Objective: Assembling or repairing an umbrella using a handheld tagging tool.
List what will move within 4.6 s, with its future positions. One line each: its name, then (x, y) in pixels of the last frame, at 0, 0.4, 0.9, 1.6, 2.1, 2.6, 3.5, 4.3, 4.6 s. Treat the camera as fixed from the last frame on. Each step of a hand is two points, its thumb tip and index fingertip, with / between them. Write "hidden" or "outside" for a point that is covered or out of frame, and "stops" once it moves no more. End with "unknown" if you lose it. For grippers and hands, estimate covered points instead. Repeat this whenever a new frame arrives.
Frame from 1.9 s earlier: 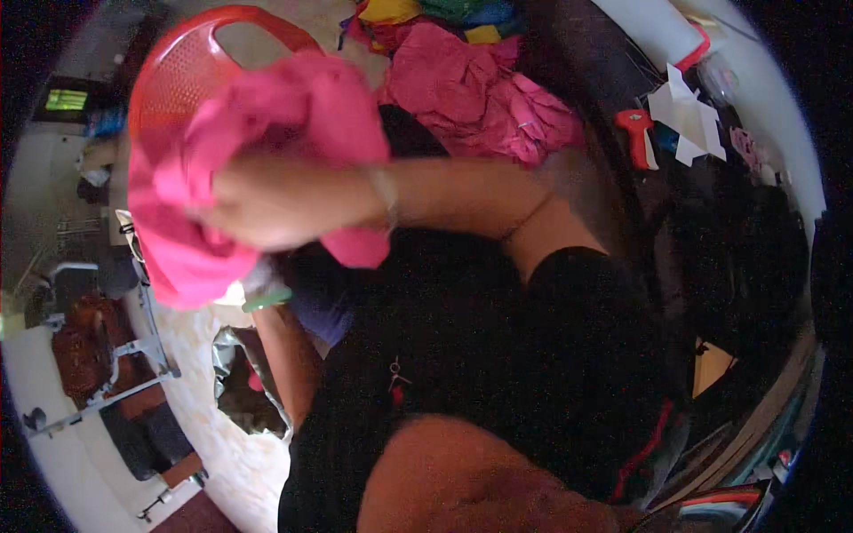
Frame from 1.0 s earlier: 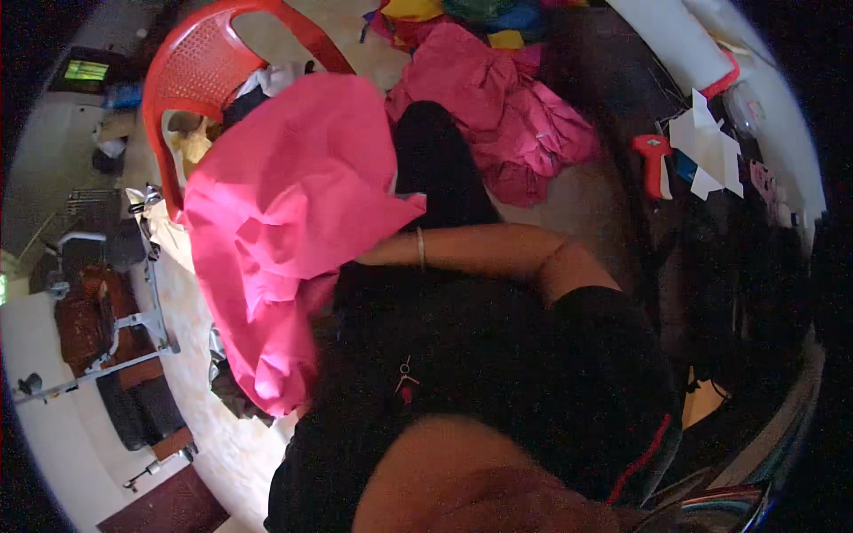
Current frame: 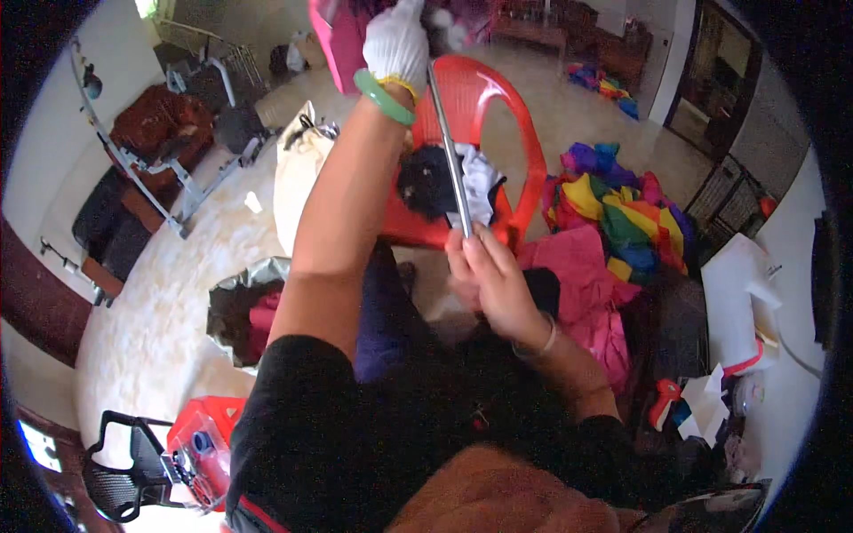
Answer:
pink umbrella with silver lining: (367, 24) (421, 30) (372, 47) (404, 87) (442, 167) (430, 214) (439, 254) (450, 219) (451, 221)
red tagging gun: (664, 400) (664, 400) (664, 400) (664, 400) (664, 400) (664, 400) (635, 272) (484, 203) (487, 199)
left hand: (425, 20)/(444, 30) (430, 53)/(447, 69) (415, 33)/(411, 48) (420, 19)/(428, 28) (452, 191)/(440, 186) (456, 246)/(449, 242) (457, 243)/(446, 233) (453, 201)/(445, 207) (458, 201)/(458, 209)
right hand: (467, 246)/(453, 256) (485, 263)/(476, 271) (494, 272)/(485, 282) (581, 170)/(573, 166) (476, 277)/(472, 275) (629, 342)/(641, 342) (635, 283)/(627, 277) (477, 208)/(477, 204) (480, 207)/(484, 198)

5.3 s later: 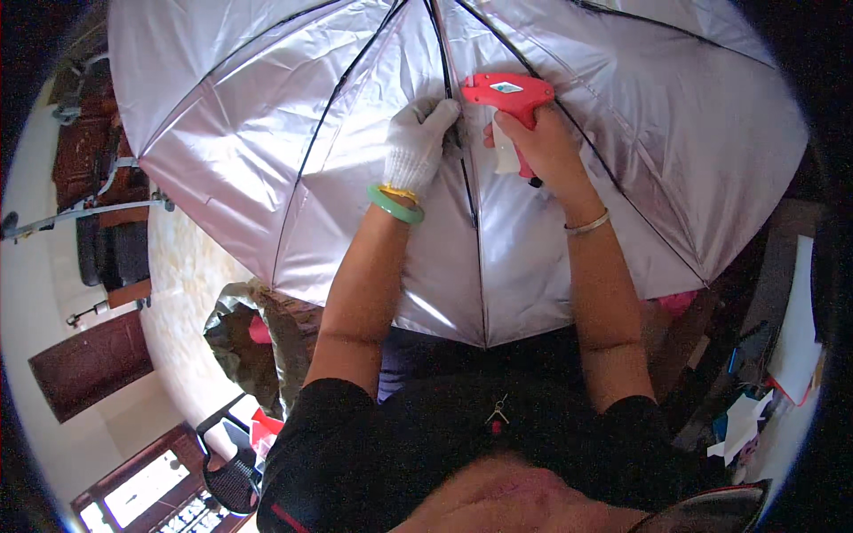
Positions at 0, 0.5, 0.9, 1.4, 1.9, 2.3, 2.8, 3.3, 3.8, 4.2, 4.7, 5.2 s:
pink umbrella with silver lining: (446, 147) (447, 147) (449, 147) (460, 152) (458, 198) (457, 207) (458, 208) (456, 205) (465, 138) (447, 100) (471, 132) (452, 127)
red tagging gun: (512, 100) (511, 100) (505, 97) (576, 168) (536, 207) (511, 231) (515, 234) (512, 235) (519, 233) (695, 256) (598, 216) (613, 125)
left hand: (452, 103)/(459, 115) (451, 106)/(457, 112) (456, 102)/(465, 111) (488, 189)/(454, 164) (482, 221)/(466, 209) (469, 236)/(471, 236) (466, 235)/(468, 233) (467, 238)/(470, 235) (466, 219)/(442, 199) (353, 140)/(350, 104) (489, 188)/(463, 177) (477, 193)/(459, 175)
right hand: (498, 121)/(495, 106) (499, 116)/(493, 107) (492, 114)/(487, 104) (562, 181)/(551, 166) (527, 221)/(520, 214) (502, 253)/(503, 240) (500, 252)/(496, 246) (497, 255)/(493, 249) (518, 251)/(514, 250) (668, 264)/(658, 229) (580, 222)/(574, 212) (601, 130)/(592, 104)

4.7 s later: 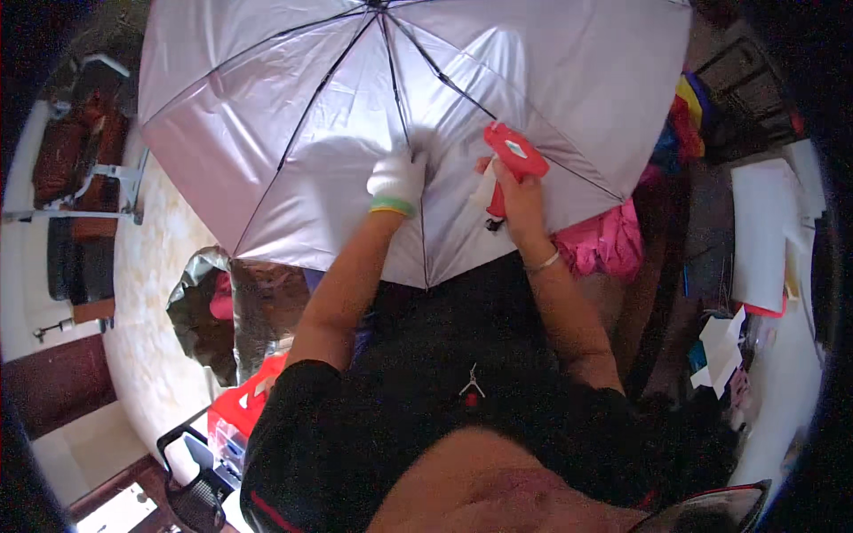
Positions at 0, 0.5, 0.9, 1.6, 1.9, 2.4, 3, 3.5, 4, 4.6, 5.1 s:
pink umbrella with silver lining: (407, 113) (390, 108) (396, 122) (394, 125) (395, 125) (395, 127) (393, 125) (394, 132) (389, 154) (395, 180) (393, 181)
red tagging gun: (513, 157) (512, 84) (429, 72) (420, 92) (425, 92) (429, 94) (424, 94) (466, 107) (464, 136) (430, 194) (434, 195)
left hand: (423, 156)/(402, 153) (412, 157)/(397, 147) (397, 102)/(380, 95) (383, 97)/(384, 105) (384, 95)/(386, 102) (385, 98)/(388, 103) (386, 95)/(392, 99) (383, 101)/(385, 102) (408, 181)/(391, 176) (402, 198)/(394, 200) (393, 197)/(391, 196)
right hand: (497, 162)/(491, 157) (501, 86)/(495, 73) (427, 85)/(419, 79) (415, 107)/(418, 99) (415, 105)/(413, 102) (418, 110)/(415, 104) (417, 109)/(417, 103) (460, 117)/(449, 117) (457, 157)/(454, 153) (424, 212)/(429, 212) (424, 209)/(421, 211)

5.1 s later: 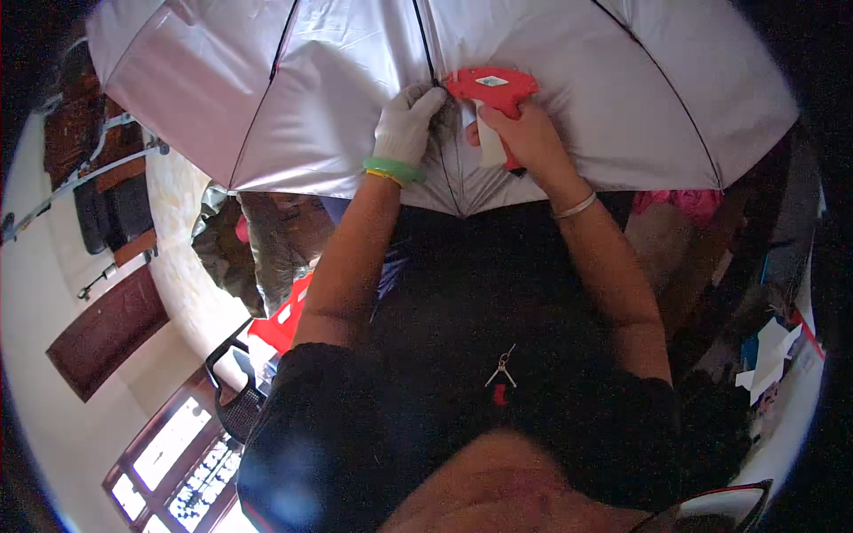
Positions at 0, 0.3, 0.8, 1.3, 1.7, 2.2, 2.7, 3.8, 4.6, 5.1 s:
pink umbrella with silver lining: (437, 73) (438, 68) (434, 30) outside (425, 15) (439, 18) (444, 12) (434, 17) (433, 33) (429, 61)
red tagging gun: (493, 93) (491, 93) (515, 80) (661, 62) (561, 35) outside outside outside (573, 36) (572, 25)
left hand: (439, 93)/(436, 92) (445, 95)/(445, 96) (426, 72)/(392, 54) (298, 31)/outside outside outside outside outside outside (465, 66)/(438, 58)
right hand: (479, 111)/(475, 111) (475, 113)/(473, 116) (510, 89)/(488, 95) (643, 76)/(628, 57) (547, 50)/(541, 39) outside outside outside (550, 43)/(540, 44) (549, 39)/(540, 39)

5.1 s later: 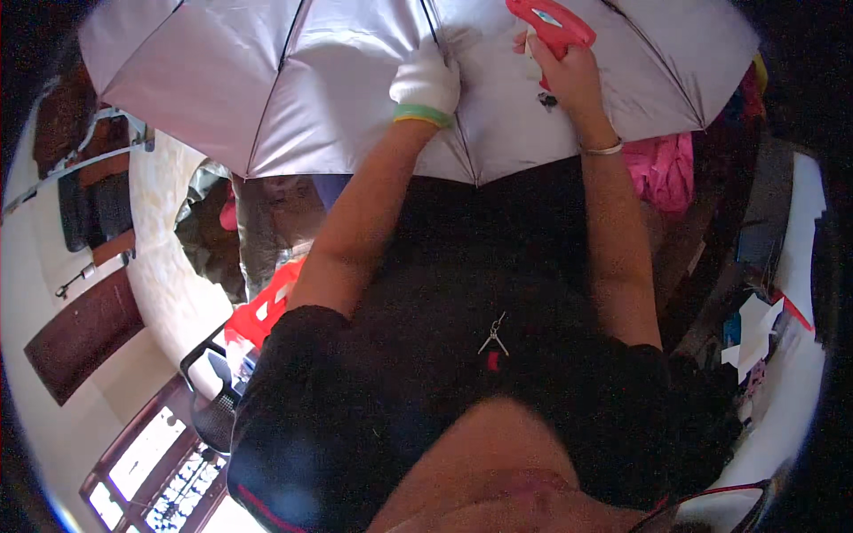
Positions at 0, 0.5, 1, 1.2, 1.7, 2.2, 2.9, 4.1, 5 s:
pink umbrella with silver lining: (420, 60) (427, 61) (430, 62) (433, 62) (431, 59) (428, 34) (427, 8) (421, 7) (415, 12)
red tagging gun: (550, 27) (494, 80) (490, 83) (494, 85) (490, 83) (477, 83) (622, 29) outside outside
left hand: (452, 65)/(427, 58) (450, 80)/(441, 79) (447, 83)/(441, 83) (445, 83)/(438, 85) (444, 82)/(441, 83) (443, 82)/(442, 81) (298, 5)/outside outside outside
right hand: (530, 39)/(522, 40) (485, 90)/(477, 92) (481, 100)/(484, 104) (480, 102)/(479, 103) (477, 96)/(470, 99) (464, 96)/(471, 116) (604, 32)/(589, 23) outside outside

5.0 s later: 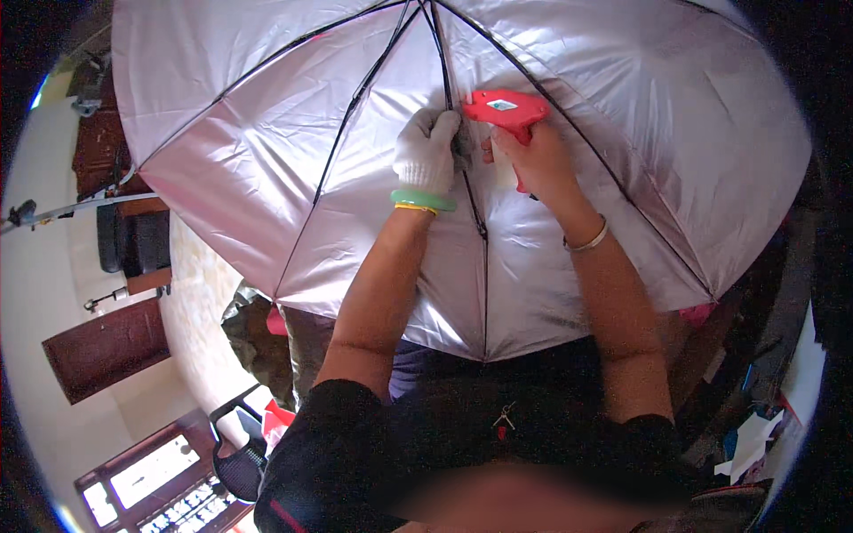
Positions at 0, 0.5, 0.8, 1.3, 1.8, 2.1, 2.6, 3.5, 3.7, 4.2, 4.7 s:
pink umbrella with silver lining: (460, 157) (459, 159) (459, 158) (485, 173) (456, 173) (462, 192) (464, 202) (460, 205) (460, 206) (461, 207) (493, 195)
red tagging gun: (507, 115) (503, 109) (502, 108) (594, 194) (565, 170) (523, 225) (517, 234) (518, 233) (519, 231) (512, 231) (662, 267)
left hand: (453, 115)/(453, 118) (454, 115)/(457, 114) (454, 112)/(456, 108) (481, 162)/(449, 130) (479, 205)/(455, 194) (469, 225)/(465, 222) (482, 235)/(465, 225) (477, 237)/(465, 226) (479, 236)/(468, 229) (482, 239)/(469, 230) (469, 200)/(432, 188)
right hand: (498, 133)/(500, 119) (490, 127)/(488, 122) (488, 128)/(488, 122) (575, 208)/(566, 180) (548, 198)/(544, 182) (513, 241)/(507, 234) (507, 256)/(511, 246) (501, 252)/(499, 245) (503, 250)/(501, 244) (500, 252)/(500, 255) (637, 295)/(634, 258)

